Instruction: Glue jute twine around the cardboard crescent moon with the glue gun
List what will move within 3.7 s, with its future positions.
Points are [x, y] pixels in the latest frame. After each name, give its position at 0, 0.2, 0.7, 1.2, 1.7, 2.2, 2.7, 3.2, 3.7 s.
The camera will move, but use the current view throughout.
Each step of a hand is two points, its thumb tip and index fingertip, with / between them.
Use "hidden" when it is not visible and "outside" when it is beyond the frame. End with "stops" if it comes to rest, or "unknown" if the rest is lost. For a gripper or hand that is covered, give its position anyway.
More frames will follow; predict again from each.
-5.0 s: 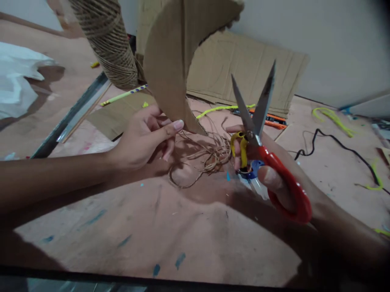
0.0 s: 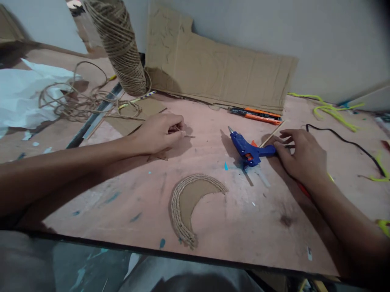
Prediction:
blue glue gun: [249, 151] [249, 151] [249, 151] [253, 150] [245, 124] [230, 114] [229, 122] stops
loose jute twine: [82, 101] [82, 100] [92, 101] [93, 98] [82, 100] [82, 100] [82, 100] [84, 99] [86, 101]
left hand: [181, 133]/[176, 134] [184, 137]/[176, 138] [176, 136]/[167, 142] [172, 124]/[171, 130] [177, 132]/[175, 134] [176, 133]/[176, 135] [175, 135]/[175, 136] [188, 128]/[185, 130] [179, 137]/[176, 141]
right hand: [275, 142]/[277, 137] [281, 139]/[282, 135] [290, 143]/[290, 139] [273, 157]/[262, 140] [252, 134]/[248, 126] [238, 119]/[233, 110] [293, 147]/[295, 138] [286, 154]/[279, 152] [228, 170]/[232, 175]

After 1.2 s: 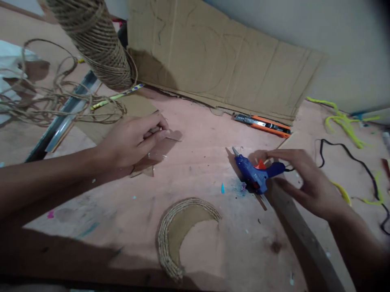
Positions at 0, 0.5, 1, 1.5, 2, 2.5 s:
blue glue gun: [255, 173] [250, 140] [235, 125] [231, 133] stops
loose jute twine: [52, 97] [33, 101] [34, 101] [34, 100] [34, 101] [36, 107]
left hand: [163, 133]/[163, 136] [170, 141]/[168, 141] [169, 141]/[169, 141] [168, 143]/[168, 141] [183, 136]/[180, 136] [171, 150]/[168, 152]
right hand: [273, 175]/[265, 156] [255, 147]/[252, 136] [242, 129]/[238, 116] [296, 164]/[300, 154] [288, 176]/[280, 168] [224, 188]/[228, 192]

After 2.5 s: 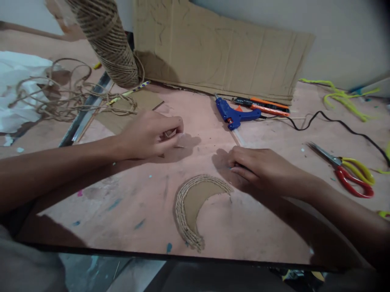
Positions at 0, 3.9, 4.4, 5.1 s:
right hand: [232, 168]/[236, 172] [228, 158]/[227, 159] [229, 158]/[228, 159] [214, 150]/[212, 126]

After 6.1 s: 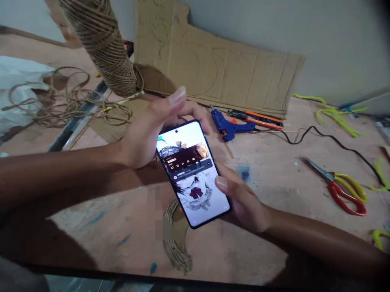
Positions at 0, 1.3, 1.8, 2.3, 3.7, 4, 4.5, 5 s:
black smartphone: [194, 174] [196, 180] [197, 180] [199, 180] [206, 158] stops
right hand: [207, 175]/[185, 171] [203, 166]/[192, 174] [206, 163]/[189, 170] unknown

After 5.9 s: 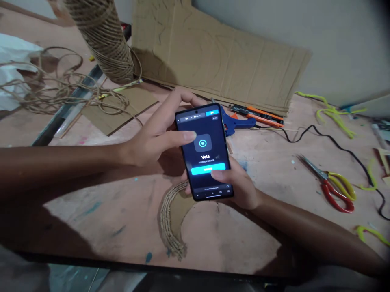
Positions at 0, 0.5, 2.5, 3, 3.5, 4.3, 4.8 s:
black smartphone: [204, 152] [204, 153] [206, 160] [212, 162] [211, 162] [210, 159] [208, 159]
left hand: [202, 140]/[205, 112] [197, 148]/[200, 111] unknown
right hand: [206, 172]/[187, 166] [211, 168]/[189, 167] [221, 155]/[187, 173] [224, 155]/[187, 162] [222, 156]/[187, 168] [223, 152]/[187, 173] [235, 131]/[180, 165]

